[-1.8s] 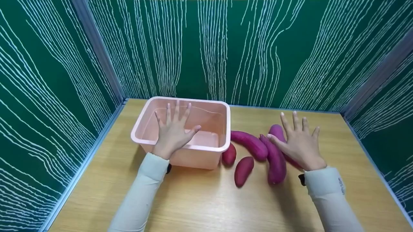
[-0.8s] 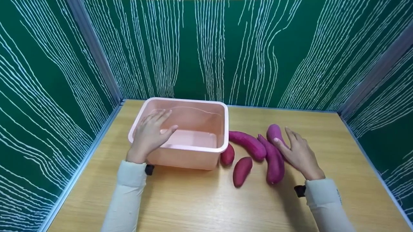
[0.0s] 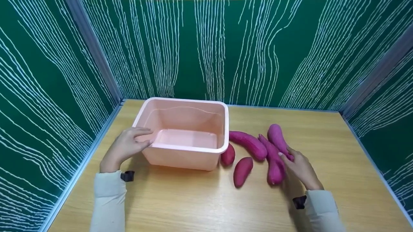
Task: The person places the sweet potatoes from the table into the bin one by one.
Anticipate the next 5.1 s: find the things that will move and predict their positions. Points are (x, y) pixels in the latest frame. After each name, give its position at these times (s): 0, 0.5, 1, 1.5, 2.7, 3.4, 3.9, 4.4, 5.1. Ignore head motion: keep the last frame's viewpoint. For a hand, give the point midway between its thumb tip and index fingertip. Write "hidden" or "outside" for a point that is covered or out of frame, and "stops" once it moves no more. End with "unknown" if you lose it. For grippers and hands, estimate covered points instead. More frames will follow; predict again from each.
long purple sweet potato: (274, 159) (274, 159) (274, 159) (274, 159) (274, 158) (275, 158) (275, 156) (275, 154) (273, 147)
left hand: (162, 134) (159, 142) (158, 144) (156, 143) stops
right hand: (291, 148) (289, 154) (288, 158) (289, 158) (289, 158) (290, 158) (291, 157) (291, 154) (290, 147)

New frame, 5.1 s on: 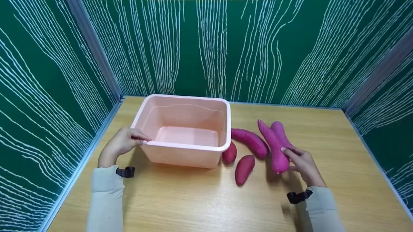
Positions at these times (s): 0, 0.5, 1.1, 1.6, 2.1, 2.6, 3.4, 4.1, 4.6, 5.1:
long purple sweet potato: (276, 145) (272, 141) (267, 133) (264, 127) (258, 122) (252, 118) (240, 113) (231, 112) (225, 110) (218, 110)
right hand: (293, 145) (290, 141) (284, 133) (280, 128) (276, 122) (270, 118) (255, 112) (246, 111) (240, 110) (234, 108)

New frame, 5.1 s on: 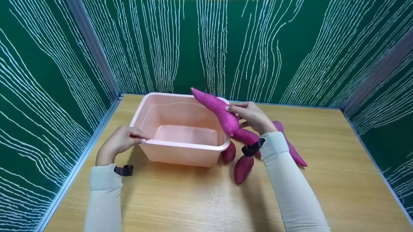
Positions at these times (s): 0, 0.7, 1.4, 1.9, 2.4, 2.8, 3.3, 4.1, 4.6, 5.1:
long purple sweet potato: (218, 109) (210, 109) (205, 112) (204, 113) (202, 117) (166, 140) stops
right hand: (233, 107) (224, 109) (219, 110) (218, 111) (219, 110) (220, 110) (222, 111) (231, 114) (242, 118) (252, 129)

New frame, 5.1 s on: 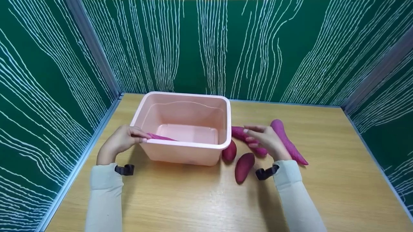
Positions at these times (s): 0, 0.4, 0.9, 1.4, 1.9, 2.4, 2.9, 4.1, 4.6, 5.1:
right hand: (252, 128) (257, 138) (261, 146) (260, 151) (255, 155) (252, 156) (253, 157) (252, 156) (253, 154) (254, 149)

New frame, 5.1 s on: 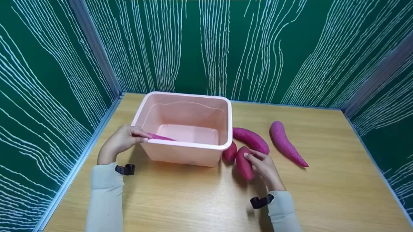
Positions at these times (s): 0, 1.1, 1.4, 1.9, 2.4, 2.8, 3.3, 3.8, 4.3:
short dark red sweet potato: (245, 164) (246, 151) (246, 147) (246, 138) (243, 131) (239, 127) (233, 124) (225, 118) (219, 115)
right hand: (255, 150) (256, 138) (256, 133) (256, 126) (253, 118) (247, 114) (239, 111) (231, 106) (225, 104)

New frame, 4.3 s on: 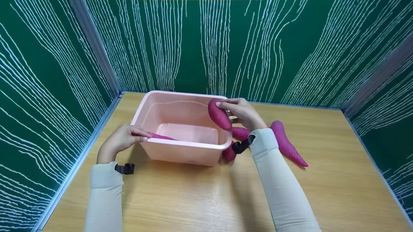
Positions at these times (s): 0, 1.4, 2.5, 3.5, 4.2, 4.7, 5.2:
short dark red sweet potato: (219, 115) (205, 113) (197, 129) (198, 138) stops
right hand: (225, 103) (212, 103) (213, 104) (215, 105) (222, 103) (233, 103) (249, 108)

